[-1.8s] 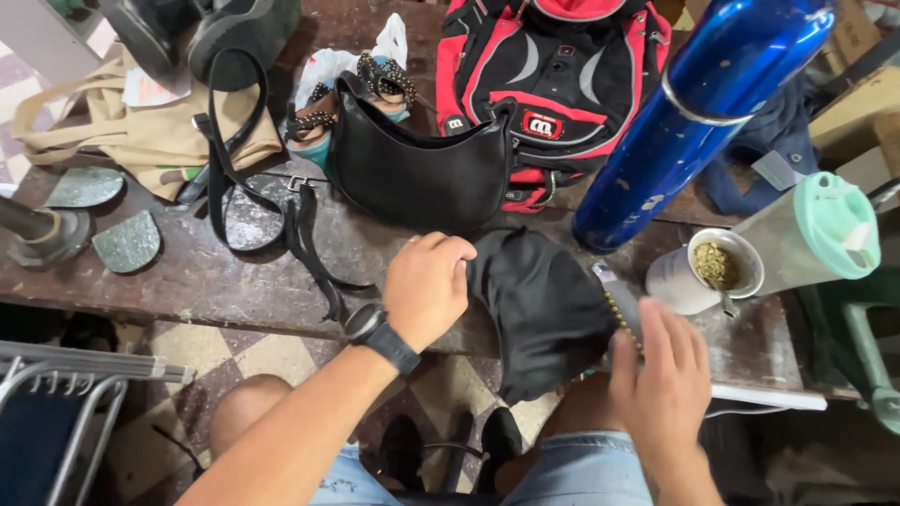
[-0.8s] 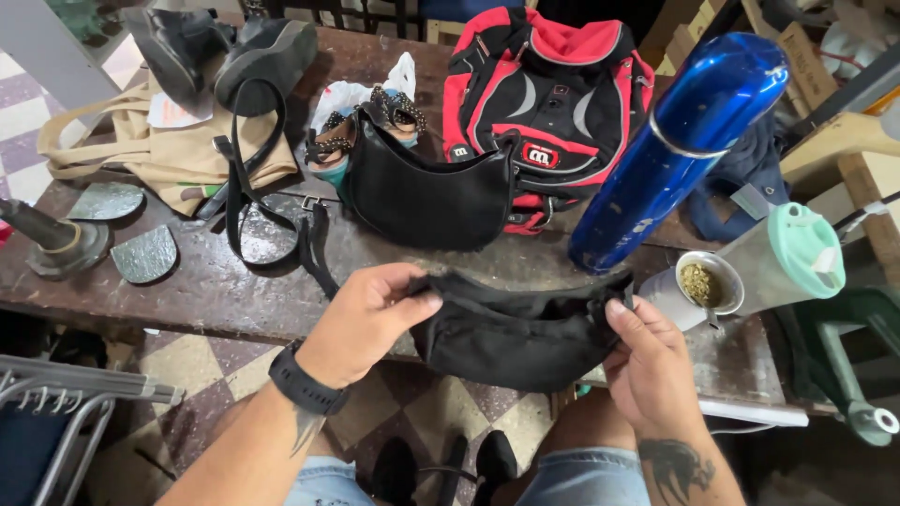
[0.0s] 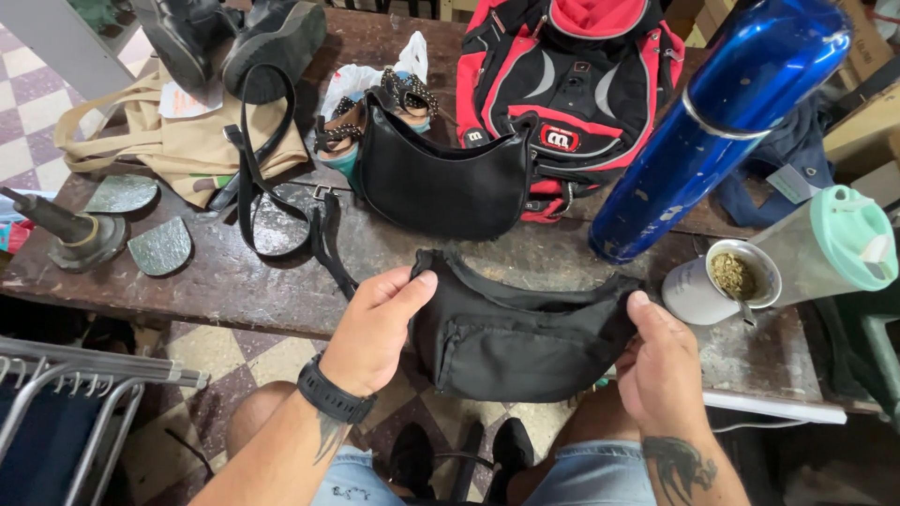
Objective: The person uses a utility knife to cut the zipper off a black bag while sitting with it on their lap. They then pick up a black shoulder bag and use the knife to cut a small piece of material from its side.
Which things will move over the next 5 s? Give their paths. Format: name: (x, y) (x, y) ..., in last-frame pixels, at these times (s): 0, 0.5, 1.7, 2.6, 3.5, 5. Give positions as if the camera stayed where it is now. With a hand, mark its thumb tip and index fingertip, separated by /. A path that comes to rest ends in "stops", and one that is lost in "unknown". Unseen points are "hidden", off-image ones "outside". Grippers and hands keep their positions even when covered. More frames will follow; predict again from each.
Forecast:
black fabric bag lining: (520, 337) (518, 333) (534, 329) (435, 263) (456, 296) (456, 296)
black leather shoulder bag: (444, 186) (444, 186) (444, 186) (444, 186) (414, 167) (425, 251)
left hand: (432, 275)/(389, 304) (434, 280)/(413, 312) (436, 294)/(445, 284) (387, 200)/(365, 236) (378, 130)/(366, 104) (368, 293)/(355, 270)
right hand: (636, 297)/(628, 318) (632, 299)/(630, 318) (640, 305)/(636, 293) (599, 218)/(594, 212) (435, 145)/(438, 144) (421, 263)/(409, 254)

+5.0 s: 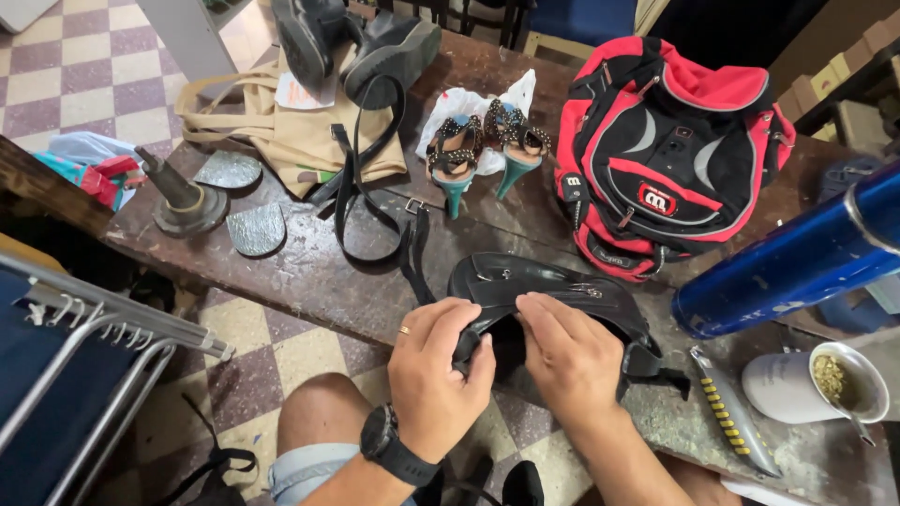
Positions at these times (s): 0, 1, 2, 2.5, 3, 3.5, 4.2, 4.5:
left hand: (482, 334)/(476, 309) (483, 337)/(488, 325) (485, 338)/(487, 329) (486, 337)/(486, 327) (485, 335)/(483, 324) (477, 336)/(479, 320) (491, 307)/(492, 285) (570, 390)/(581, 374)
right hand: (527, 310)/(520, 300) (530, 332)/(538, 309) (539, 325)/(533, 332) (536, 324)/(529, 314) (519, 333)/(530, 334) (850, 390)/(861, 404) (583, 349)/(596, 321) (612, 314)/(608, 312)

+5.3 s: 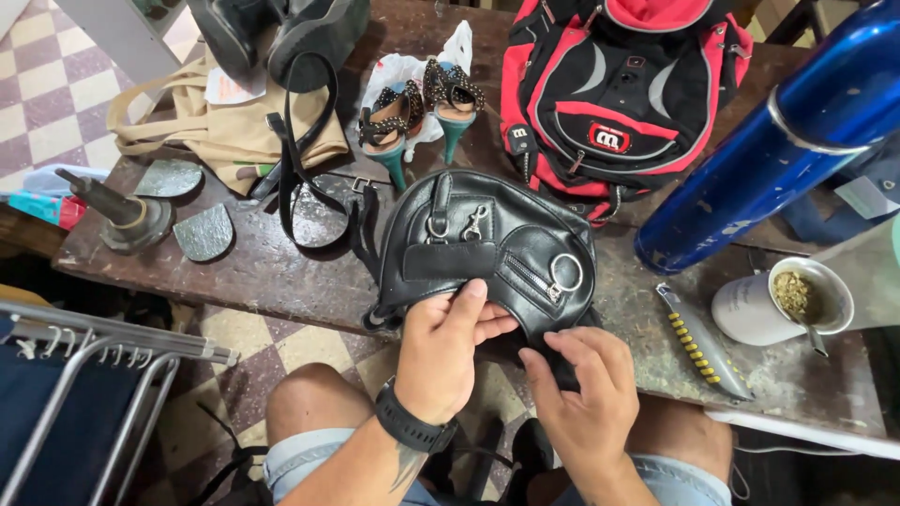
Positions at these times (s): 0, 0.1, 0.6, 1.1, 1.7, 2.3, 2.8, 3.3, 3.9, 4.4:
black leather shoulder bag: (485, 250) (488, 251) (490, 256) (483, 259) (519, 254) (505, 224) (506, 224) (505, 230) (514, 226) (513, 228)
gray and yellow utility knife: (700, 343) (700, 343) (700, 343) (700, 343) (700, 343) (700, 343) (683, 309) (566, 318) (517, 300) (523, 302)
left hand: (480, 282)/(501, 309) (480, 283)/(499, 307) (492, 283)/(511, 319) (474, 248)/(499, 270) (474, 253)/(483, 227) (470, 232)/(484, 219) (470, 219)/(483, 211) (493, 200)/(506, 195) (494, 212)/(509, 209) (496, 216)/(511, 212)
right hand: (529, 348)/(550, 339) (531, 346)/(551, 338) (529, 317)/(529, 313) (736, 325)/(694, 337) (581, 245)/(570, 229) (554, 257)/(564, 235) (668, 339)/(690, 304) (558, 266)/(544, 238) (518, 257)/(505, 249) (520, 255)/(506, 249)

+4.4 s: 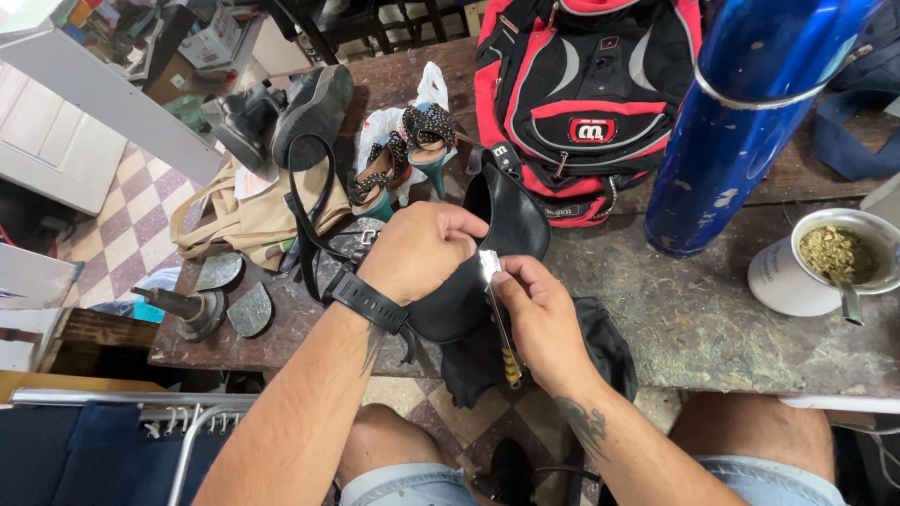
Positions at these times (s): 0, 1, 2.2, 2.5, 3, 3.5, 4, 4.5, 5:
gray and yellow utility knife: (502, 323) (476, 454) (451, 385) (447, 387) (448, 383) (452, 383) (457, 322) (465, 324) (470, 331)
left hand: (466, 244)/(485, 235) (453, 253)/(498, 248) (450, 259)/(481, 242) (453, 261)/(483, 244) (451, 260)/(483, 245) (438, 272)/(482, 252) (420, 270)/(450, 264) (431, 273)/(447, 253) (458, 236)/(463, 248)
right hand: (503, 274)/(490, 271) (441, 447)/(468, 464) (464, 303)/(451, 315) (460, 302)/(449, 314) (458, 302)/(447, 314) (469, 306)/(460, 310) (466, 303)/(470, 271) (469, 303)/(475, 281) (466, 311)/(469, 274)

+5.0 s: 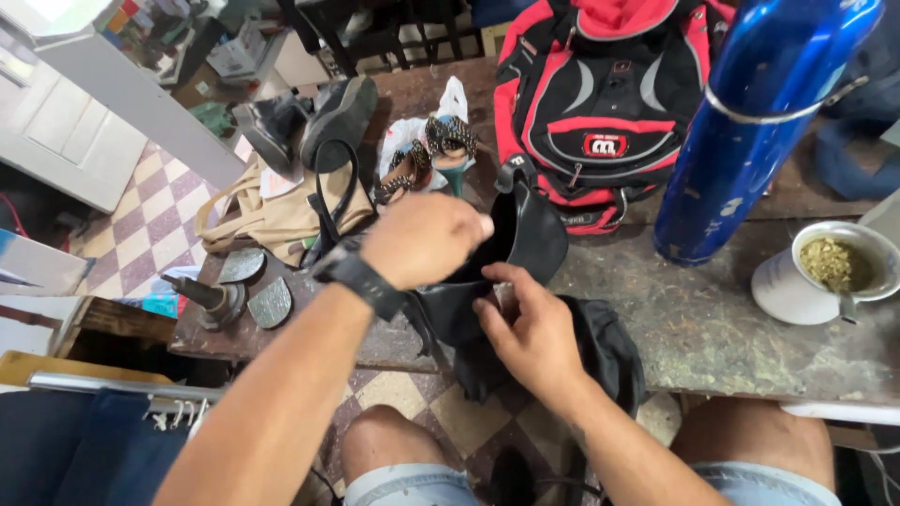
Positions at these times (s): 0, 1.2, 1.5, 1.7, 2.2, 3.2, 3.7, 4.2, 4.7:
black leather shoulder bag: (503, 256) (521, 269) (518, 273) (518, 267) (522, 267) (523, 269) (528, 269) (537, 262) (539, 261)
gray and yellow utility knife: (505, 301) (574, 291) (595, 290) (653, 346) (573, 231) (586, 274) (593, 299) (624, 312) (592, 300)
left hand: (482, 232)/(484, 245) (515, 253)/(528, 221) (519, 255)/(532, 217) (515, 250)/(528, 209) (529, 217)/(538, 204) (540, 216)/(544, 207) (533, 224)/(548, 210) (536, 230)/(549, 211) (538, 234)/(552, 207)
right hand: (483, 306)/(488, 271) (590, 225)/(588, 236) (599, 224)/(602, 228) (629, 266)/(618, 267) (568, 233)/(564, 229) (557, 219)/(553, 227) (579, 219)/(568, 245) (602, 254)/(590, 270) (584, 210)/(584, 211)

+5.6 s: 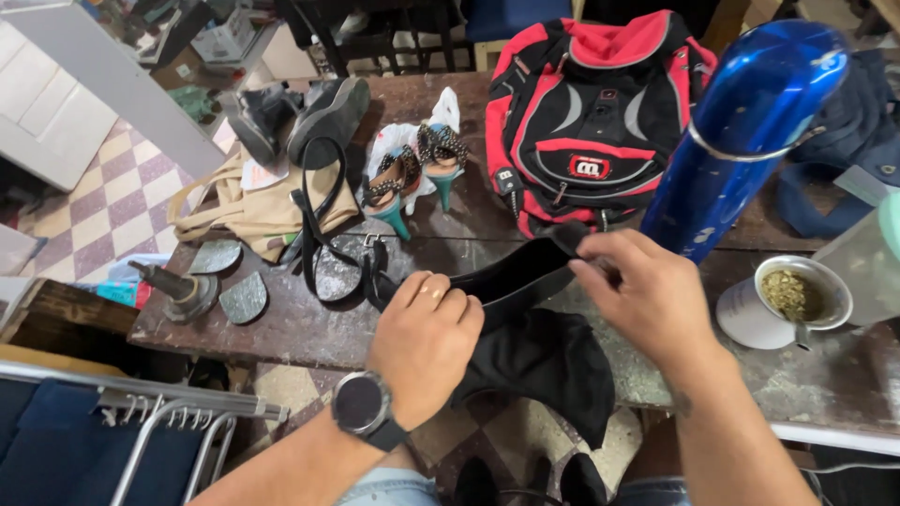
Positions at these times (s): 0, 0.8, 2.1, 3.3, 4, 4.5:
black leather shoulder bag: (503, 284) (508, 323) (504, 320) (515, 313) (491, 313) (516, 315)
gray and yellow utility knife: hidden (559, 421) (541, 423) hidden (501, 383) (478, 322)
left hand: (464, 314)/(472, 304) (457, 386)/(465, 391) (444, 364)/(452, 379) (404, 325)/(410, 313) (406, 312)/(411, 299) (420, 307)/(430, 301)
right hand: (579, 265)/(587, 250) (520, 365)/(518, 350) (523, 359)/(517, 365) (432, 321)/(425, 316) (480, 310)/(470, 310) (441, 311)/(435, 304)

